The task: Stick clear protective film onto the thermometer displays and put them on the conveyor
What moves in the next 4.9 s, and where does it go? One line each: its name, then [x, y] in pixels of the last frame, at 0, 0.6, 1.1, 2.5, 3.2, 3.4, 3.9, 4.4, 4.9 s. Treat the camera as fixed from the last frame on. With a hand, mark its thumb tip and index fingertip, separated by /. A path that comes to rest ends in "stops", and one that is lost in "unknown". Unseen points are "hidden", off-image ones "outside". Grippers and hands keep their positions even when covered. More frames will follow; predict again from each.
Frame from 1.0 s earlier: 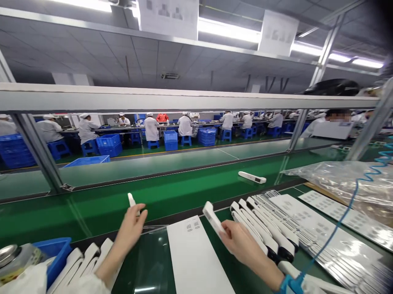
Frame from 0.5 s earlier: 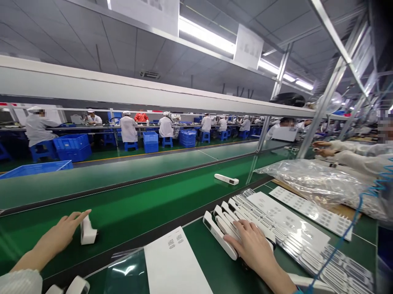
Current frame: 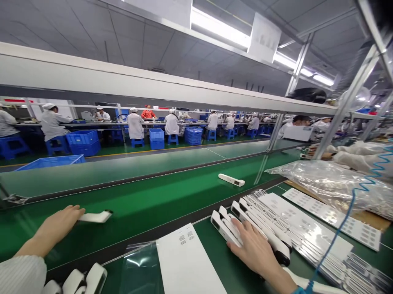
white infrared thermometer: [225, 231] [156, 191] outside stops
bunch of white thermometers: [238, 229] [164, 186] outside stops
white infrared thermometer: [92, 217] [31, 228] hidden outside hidden hidden outside outside outside
clear plastic backing sheet: [141, 270] [141, 270] [141, 270] [142, 293] outside outside stops
left hand: [70, 221]/[80, 217] [99, 219]/[99, 211] [98, 291]/[92, 287] outside outside outside outside outside outside
right hand: [233, 239]/[232, 221] [165, 192]/[168, 181] [149, 259]/[155, 262] outside outside outside [183, 276]/[187, 290] [174, 284]/outside outside

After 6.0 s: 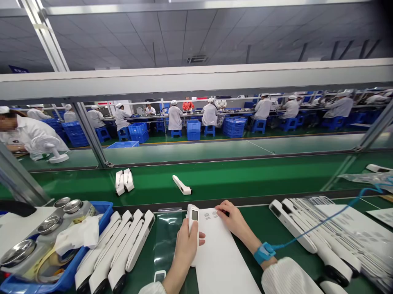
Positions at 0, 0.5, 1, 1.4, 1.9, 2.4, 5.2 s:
white infrared thermometer: [193, 233] [193, 231] [193, 230] [196, 228] [201, 233] [202, 235] hidden
white infrared thermometer: [181, 185] [181, 185] [181, 185] [181, 185] [181, 185] [181, 185] [105, 188]
white-framed display cover: [194, 215] [195, 215] [195, 215] [196, 209] [201, 214] [202, 215] hidden
left hand: [197, 218]/[198, 223] [198, 218]/[199, 223] [197, 219]/[198, 222] [200, 215]/[202, 215] [207, 226]/[205, 214] [209, 225]/[207, 215] [112, 186]/[111, 183]
right hand: [219, 210]/[215, 211] [217, 208]/[216, 211] [216, 209]/[215, 213] [212, 202]/[214, 208] [205, 208]/[205, 217] [205, 208]/[205, 217] unknown

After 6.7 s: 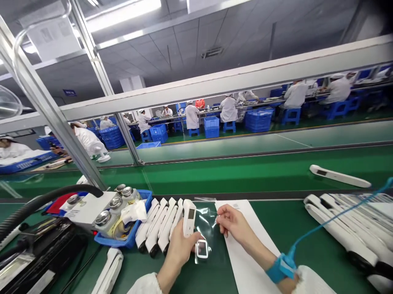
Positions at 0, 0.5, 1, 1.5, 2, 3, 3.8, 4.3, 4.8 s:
white infrared thermometer: [189, 225] [199, 230] outside outside outside [221, 244] [221, 245] [218, 244] [208, 238]
white infrared thermometer: [340, 176] [340, 176] [340, 176] [340, 176] [340, 176] [340, 176] [340, 176] [340, 176] [235, 182]
clear plastic backing sheet: [204, 229] [210, 225] outside outside outside hidden hidden hidden hidden
white-framed display cover: [202, 249] [219, 249] hidden hidden hidden [220, 224] [220, 226] [217, 225] [204, 218]
left hand: [201, 231]/[195, 227] [216, 231]/[209, 229] outside/[331, 288] unknown
right hand: [218, 217]/[219, 214] [225, 236]/[225, 248] unknown

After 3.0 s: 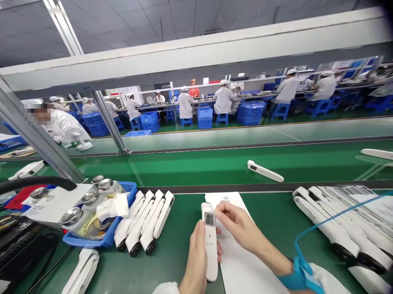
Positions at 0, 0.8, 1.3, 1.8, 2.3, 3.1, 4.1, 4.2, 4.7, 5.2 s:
white infrared thermometer: [210, 241] [210, 241] [206, 240] [196, 234] [194, 233] [186, 219] [213, 209] stops
white infrared thermometer: [265, 171] [265, 171] [265, 171] [227, 174] [227, 174] [196, 216] stops
white-framed display cover: [209, 219] [209, 220] [206, 219] [193, 212] [190, 211] [182, 201] [213, 197] stops
left hand: [200, 217]/[218, 231] [202, 219]/[217, 238] [212, 220]/[212, 236] [201, 214]/[202, 225] [199, 212]/[200, 220] [198, 209]/[190, 209] [221, 209]/[216, 203] stops
right hand: [216, 209]/[219, 219] [221, 224]/[210, 220] [237, 191]/[233, 185] [236, 178]/[234, 178] [230, 178]/[232, 179] [238, 219]/[232, 211] [234, 198]/[231, 202] stops

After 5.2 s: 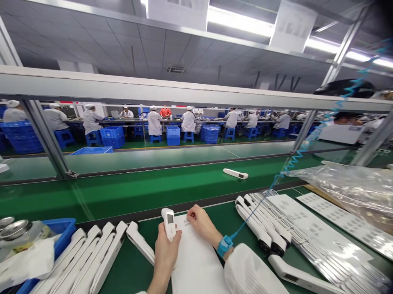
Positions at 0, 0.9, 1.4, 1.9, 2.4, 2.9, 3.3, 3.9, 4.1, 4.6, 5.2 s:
white infrared thermometer: [170, 231] [170, 229] [176, 251] [178, 254] [178, 254] [178, 253] [181, 250] [229, 217] [236, 219] [239, 213] [242, 218]
white-framed display cover: [170, 218] [171, 217] [175, 228] [179, 233] [179, 234] [178, 233] [181, 234] hidden hidden hidden hidden
left hand: [178, 229]/[172, 223] [180, 229]/[173, 221] [186, 252]/[182, 231] [186, 239]/[184, 231] [188, 239]/[187, 233] [179, 232]/[187, 236] [180, 234]/[187, 240] [184, 234]/[184, 230] [186, 236]/[186, 232] [190, 218]/[189, 217] [184, 189]/[184, 191]
right hand: [192, 216]/[189, 218] [194, 208]/[195, 214] [179, 230]/[182, 240] [183, 225]/[183, 236] [183, 224]/[184, 234] [182, 224]/[182, 235] [185, 217]/[186, 225] [236, 226]/[234, 227] [242, 226]/[237, 227] [245, 221]/[240, 222] [243, 222]/[250, 207]

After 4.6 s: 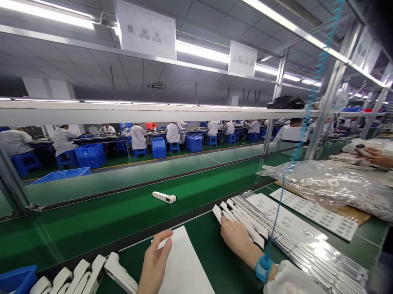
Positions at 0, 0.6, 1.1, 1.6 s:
white infrared thermometer: [164, 197] [164, 197] [148, 198] [136, 199]
bunch of white thermometers: [246, 220] [243, 224] [241, 225] [239, 227]
left hand: [172, 234]/[173, 233] [167, 204]/[168, 206] [148, 205]/[146, 199] [142, 209]/[144, 208]
right hand: [227, 227]/[224, 228] [226, 227]/[231, 212] [225, 232]/[230, 218] [223, 235]/[230, 224]

